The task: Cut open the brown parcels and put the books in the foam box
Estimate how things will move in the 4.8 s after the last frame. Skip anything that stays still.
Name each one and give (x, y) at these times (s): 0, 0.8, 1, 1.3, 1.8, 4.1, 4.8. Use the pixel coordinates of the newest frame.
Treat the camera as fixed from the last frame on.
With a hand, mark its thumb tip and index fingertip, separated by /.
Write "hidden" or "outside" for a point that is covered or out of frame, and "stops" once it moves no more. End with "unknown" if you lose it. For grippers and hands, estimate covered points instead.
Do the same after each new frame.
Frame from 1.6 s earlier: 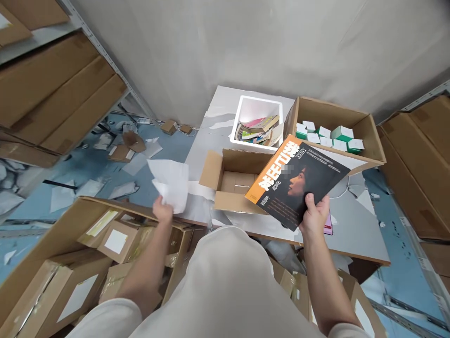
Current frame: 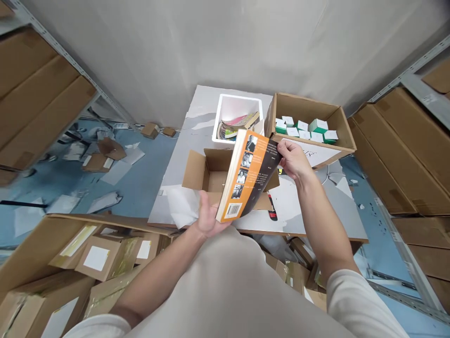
orange and black book: (247, 177) (257, 185) (256, 187) (240, 167) (255, 180) (240, 116) (240, 116)
opened brown cardboard box: (219, 180) (219, 180) (219, 180) (219, 180) (219, 180) (226, 170) (254, 192)
white foam wrapping sheet: (182, 205) (182, 205) (182, 205) (182, 205) (182, 205) (173, 171) (180, 170)
left hand: (219, 194)/(245, 196) (229, 197)/(231, 188) (242, 196)/(253, 194) (233, 188)/(249, 188) (231, 198)/(233, 197) (204, 206)/(193, 190) (217, 207)/(210, 189)
right hand: (277, 142)/(276, 151) (291, 145)/(278, 141) (274, 149)/(266, 135) (279, 142)/(273, 141) (285, 149)/(278, 154) unknown

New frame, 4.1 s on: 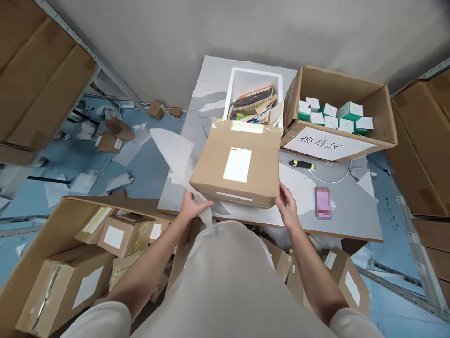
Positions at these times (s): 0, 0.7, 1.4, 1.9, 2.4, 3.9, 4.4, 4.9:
opened brown cardboard box: (238, 164) (267, 196) outside outside (389, 305) hidden hidden hidden
white foam wrapping sheet: (179, 161) (186, 162) (328, 262) (356, 286) (353, 269) hidden hidden hidden
taped brown parcel with several white labels: (118, 237) (118, 237) hidden hidden hidden (111, 238) (91, 271) (99, 277)
left hand: (212, 201)/(200, 183) (227, 204)/(220, 183) (364, 298)/(362, 278) (364, 313)/(373, 297) (284, 233)/(279, 217) (121, 248)/(121, 257) unknown

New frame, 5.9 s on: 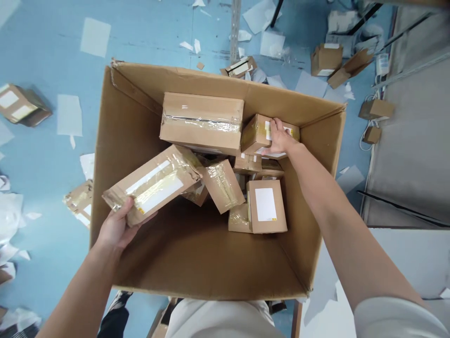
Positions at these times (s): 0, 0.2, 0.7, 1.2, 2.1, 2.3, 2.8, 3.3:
taped brown parcel with several white labels: (153, 185) (149, 186) (152, 185) (198, 188) (200, 192) (194, 184) (162, 174) (167, 171)
brown parcel with yellow tape over label: (266, 207) (266, 207) (266, 207) (273, 203) (270, 163) (271, 162) (293, 167) (293, 167)
left hand: (139, 196)/(139, 187) (133, 201)/(132, 190) (138, 200)/(137, 192) (180, 199)/(176, 190) (183, 191)/(183, 184) (178, 187)/(177, 181) (139, 181)/(130, 180) (129, 181)/(131, 178)
right hand: (262, 154)/(269, 120) (257, 148)/(268, 120) (246, 199)/(272, 183) (267, 195)/(271, 185) (273, 182)/(264, 156) (269, 181)/(269, 154) (227, 204)/(237, 179) (217, 208)/(232, 178)

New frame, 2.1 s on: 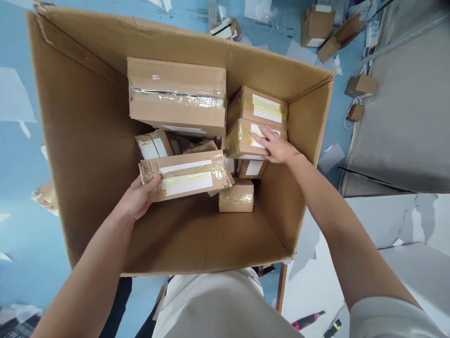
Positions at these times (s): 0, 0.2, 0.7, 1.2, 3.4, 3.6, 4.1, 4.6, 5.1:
taped brown parcel with several white labels: (184, 176) (177, 167) (139, 159) (144, 156) (188, 166) (181, 163) stops
brown parcel with plain yellow-taped top: (211, 150) (211, 150) (204, 165) (212, 162) (258, 167) (261, 166) (279, 135) (288, 88) (283, 90)
left hand: (164, 176)/(164, 169) (157, 171)/(157, 165) (111, 168)/(100, 168) (99, 169)/(102, 166) (184, 165)/(171, 147) (229, 199)/(217, 148) (237, 166)/(229, 134) (252, 117)/(246, 76) (218, 165)/(181, 133)
right hand: (260, 161)/(250, 135) (256, 161)/(256, 132) (215, 186)/(224, 161) (206, 191)/(219, 160) (270, 208)/(270, 162) (275, 205)/(273, 161) (297, 167)/(346, 135) (297, 126)/(335, 99) (285, 144)/(320, 121)

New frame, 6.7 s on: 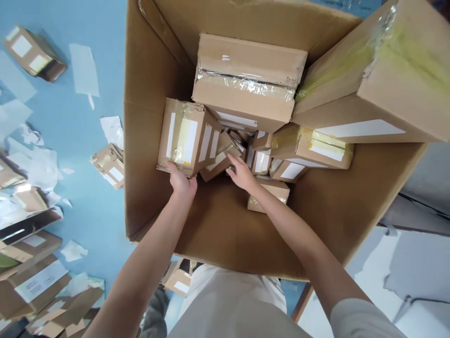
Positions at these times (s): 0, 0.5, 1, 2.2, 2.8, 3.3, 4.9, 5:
large taped brown parcel with white label: (271, 194) (268, 196) (268, 196) outside outside outside outside outside
left hand: (165, 158)/(175, 151) (209, 179)/(211, 174) (263, 196)/(252, 189) outside/(304, 307) outside outside outside/(411, 308) outside/(411, 315)
right hand: (226, 168)/(225, 154) (282, 185)/(297, 181) (276, 192)/(283, 194) outside outside outside/(439, 326) outside unknown

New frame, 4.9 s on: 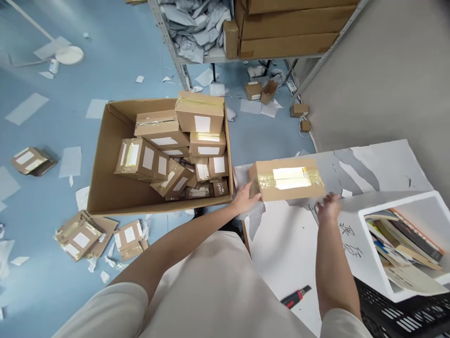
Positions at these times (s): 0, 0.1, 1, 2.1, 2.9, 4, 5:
brown parcel with yellow tape over label: (208, 144) (208, 144) (208, 144) (208, 144) (208, 144) (207, 140) (242, 278)
brown parcel with plain yellow-taped top: (200, 113) (200, 113) (198, 110) (266, 235) (292, 217) (286, 219) (286, 219)

